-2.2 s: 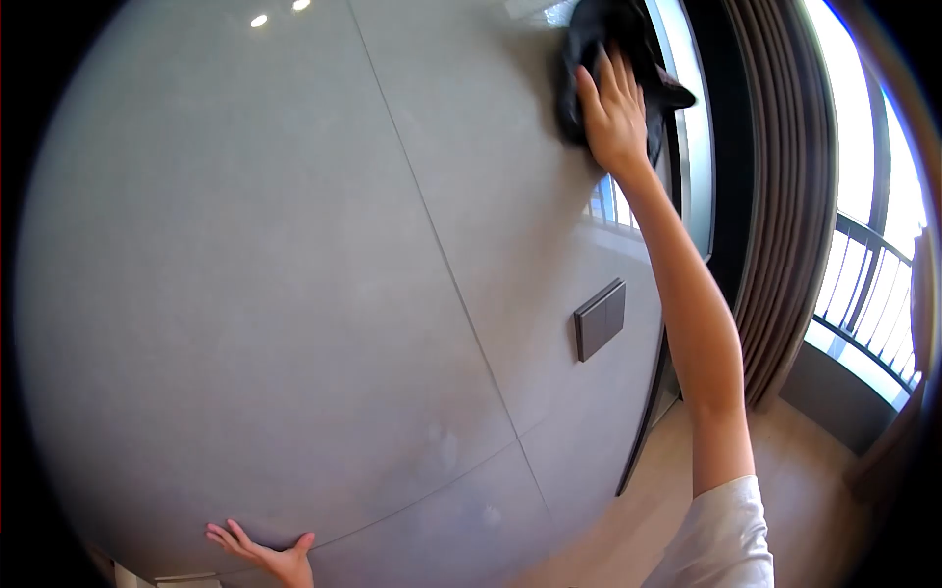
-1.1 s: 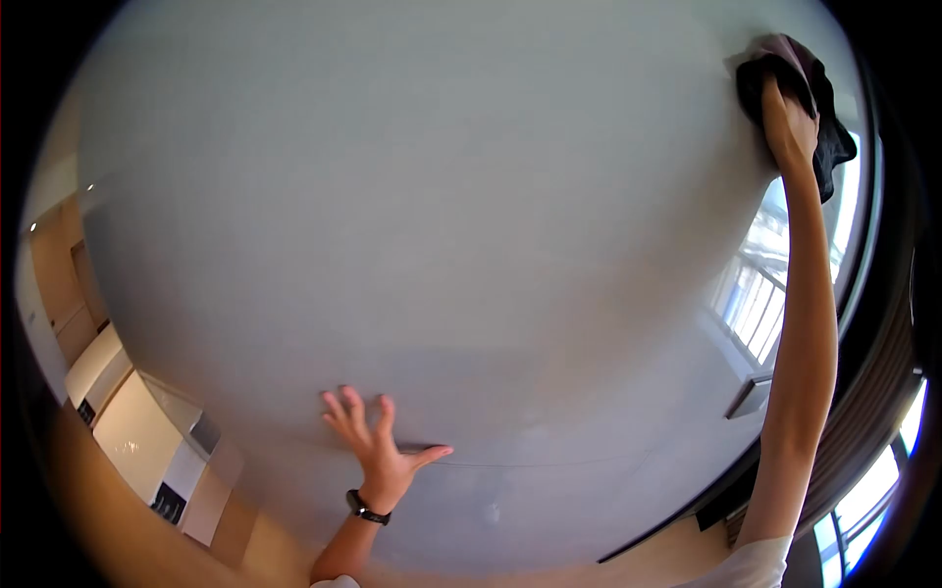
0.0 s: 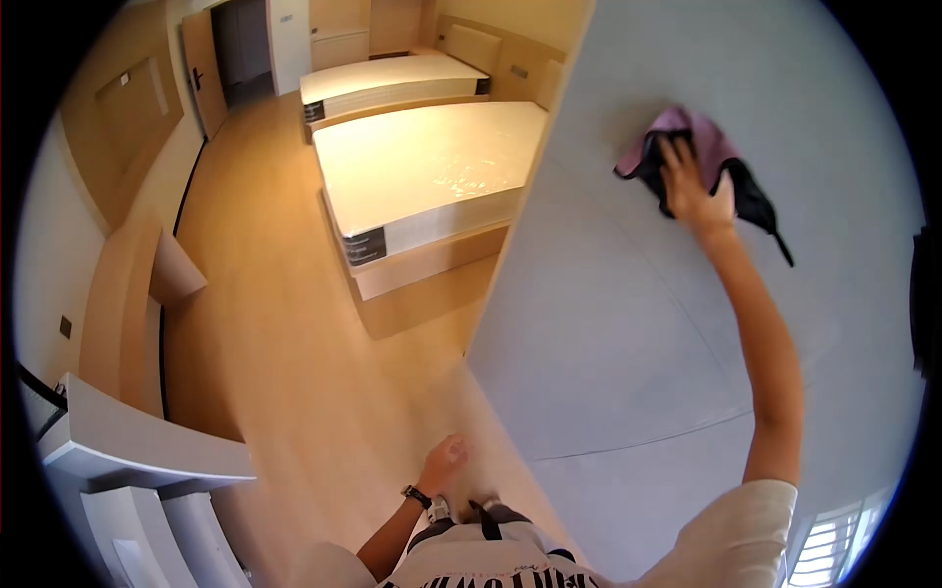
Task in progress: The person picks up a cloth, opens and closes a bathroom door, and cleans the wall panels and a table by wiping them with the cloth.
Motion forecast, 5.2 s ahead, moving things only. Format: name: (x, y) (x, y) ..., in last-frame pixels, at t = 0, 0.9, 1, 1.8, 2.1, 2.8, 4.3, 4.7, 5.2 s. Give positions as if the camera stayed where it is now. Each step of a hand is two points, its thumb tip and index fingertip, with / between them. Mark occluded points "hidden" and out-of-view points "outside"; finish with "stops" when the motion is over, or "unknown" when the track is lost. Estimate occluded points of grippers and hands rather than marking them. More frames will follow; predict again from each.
purple and black cleaning cloth: (692, 166) (487, 293) (446, 296) (430, 120) (493, 125) (621, 88) (662, 26) outside (536, 79)
left hand: (466, 454)/(463, 438) (349, 309)/(348, 302) (360, 286)/(358, 280) (445, 129)/(445, 124) (486, 111)/(491, 106) (588, 82)/(600, 75) (663, 112)/(674, 94) (636, 105)/(654, 96) (446, 157)/(442, 166)
right hand: (668, 172)/(667, 138) (475, 290)/(477, 294) (452, 285)/(454, 293) (427, 161)/(428, 162) (483, 137)/(490, 138) (600, 93)/(614, 96) (670, 39)/(677, 18) outside (412, 117)/(392, 131)

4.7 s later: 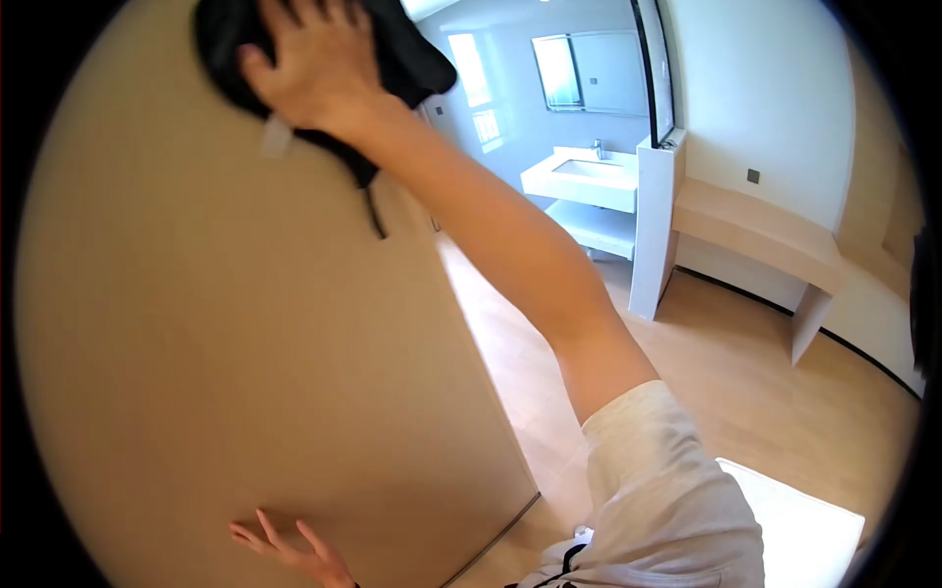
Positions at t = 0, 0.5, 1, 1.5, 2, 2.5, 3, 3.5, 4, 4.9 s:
purple and black cleaning cloth: (324, 59) (485, 297) (659, 255) (777, 250) (811, 269) (806, 254) (826, 249) (795, 221) (789, 231) (872, 279)
left hand: (300, 519)/(255, 510) (590, 374)/(581, 358) (672, 289)/(673, 279) (761, 233)/(763, 235) (751, 238)/(751, 235) (764, 227)/(763, 220) (772, 226)/(768, 218) (772, 223)/(769, 215) (786, 226)/(781, 221) (876, 272)/(877, 271)
right hand: (251, 47)/outside (604, 291)/(598, 271) (685, 244)/(671, 244) (780, 269)/(779, 264) (794, 262)/(798, 262) (804, 249)/(808, 254) (822, 242)/(826, 245) (788, 216)/(790, 216) (781, 229)/(782, 230) (864, 281)/(866, 284)

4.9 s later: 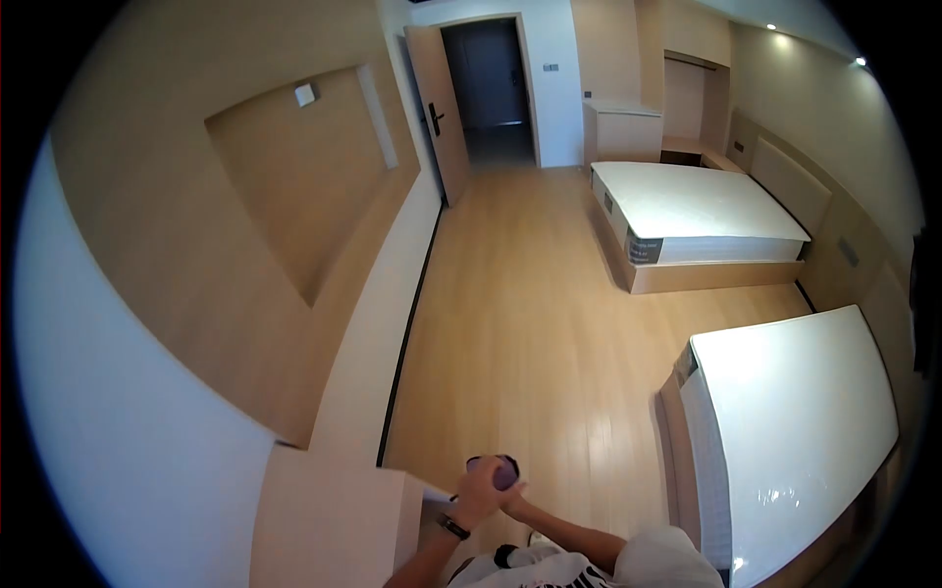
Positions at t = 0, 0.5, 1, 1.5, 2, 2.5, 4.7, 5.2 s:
purple and black cleaning cloth: (497, 473) (552, 380) (658, 403) outside hidden hidden hidden hidden
left hand: (516, 478)/(501, 468) (556, 376)/(550, 374) (659, 399)/(662, 397) (686, 587)/outside unknown
right hand: (479, 484)/(473, 469) (547, 381)/(543, 380) (654, 412)/(656, 412) (683, 586)/(684, 576) outside unknown

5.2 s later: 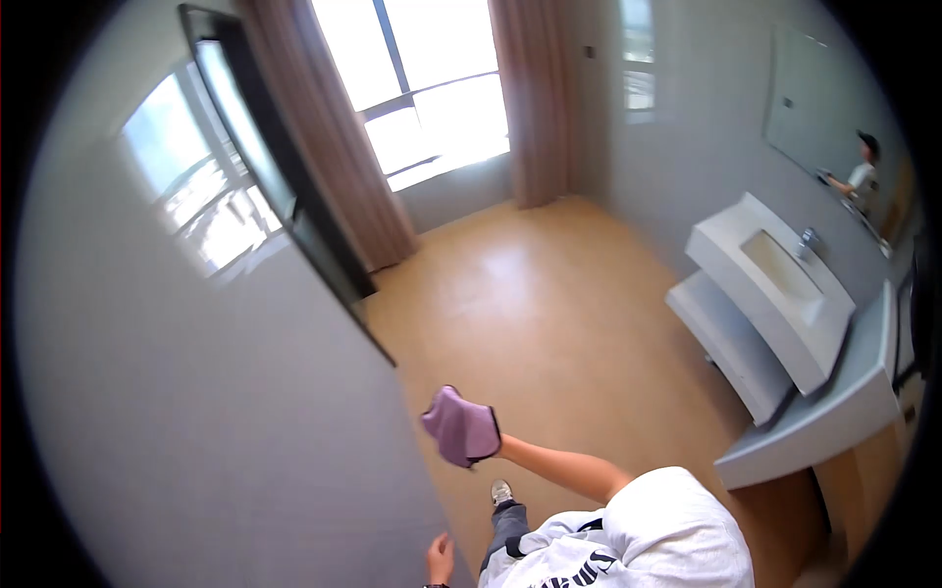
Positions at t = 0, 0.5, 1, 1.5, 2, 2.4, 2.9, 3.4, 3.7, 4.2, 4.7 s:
purple and black cleaning cloth: (461, 428) (659, 368) (668, 315) (725, 251) (710, 231) (719, 190) (734, 102) (707, 48) (659, 49) (672, 15) (620, 46)
left hand: (452, 545)/(448, 536) (451, 448)/(452, 452) (529, 332)/(533, 332) (544, 306)/(542, 312) (603, 224)/(604, 229) (646, 171)/(647, 172) (664, 84)/(662, 75) (663, 77)/(659, 68) (660, 81)/(661, 73) (647, 83)/(645, 73) (645, 83)/(644, 74)
right hand: (441, 423)/(446, 419) (657, 350)/(656, 348) (670, 302)/(665, 305) (718, 239)/(721, 242) (695, 221)/(707, 220) (718, 182)/(728, 188) (729, 97)/(741, 95) (703, 44)/(707, 35) (645, 53)/(647, 42) (663, 8)/(670, 10) (616, 46)/(615, 45)

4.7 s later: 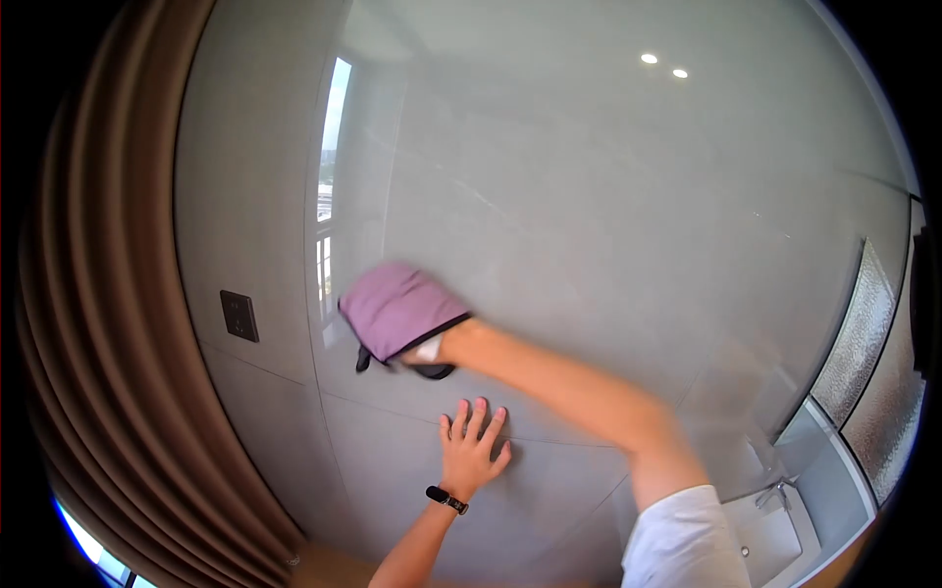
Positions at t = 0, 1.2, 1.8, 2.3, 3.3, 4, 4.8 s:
purple and black cleaning cloth: (402, 315) (597, 56) (340, 302) (292, 106) (260, 129) (696, 368) (344, 187)
left hand: (506, 445)/(500, 412) (329, 354)/(333, 324) (223, 288)/(209, 249) (210, 284)/(205, 249) unknown
right hand: (381, 325)/(370, 313) (529, 2)/outside (340, 309)/(342, 254) (242, 81)/(256, 41) (248, 129)/(250, 88) (702, 332)/(734, 332) (323, 169)/(316, 118)

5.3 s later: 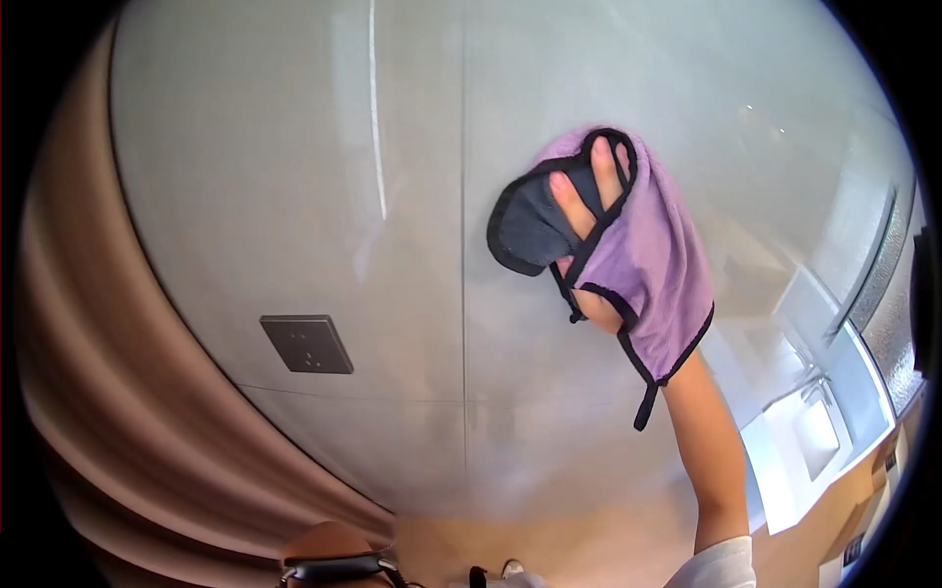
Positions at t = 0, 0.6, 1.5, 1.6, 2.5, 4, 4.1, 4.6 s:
purple and black cleaning cloth: (611, 243) (651, 284) (657, 339) (729, 272) (813, 256) (725, 354) (731, 348) (859, 232)
right hand: (579, 247)/(552, 178) (606, 276)/(637, 184) (623, 347)/(663, 285) (715, 247)/(760, 202) (803, 239)/(825, 204) (684, 363)/(717, 324) (691, 358)/(717, 319) (843, 227)/(859, 197)

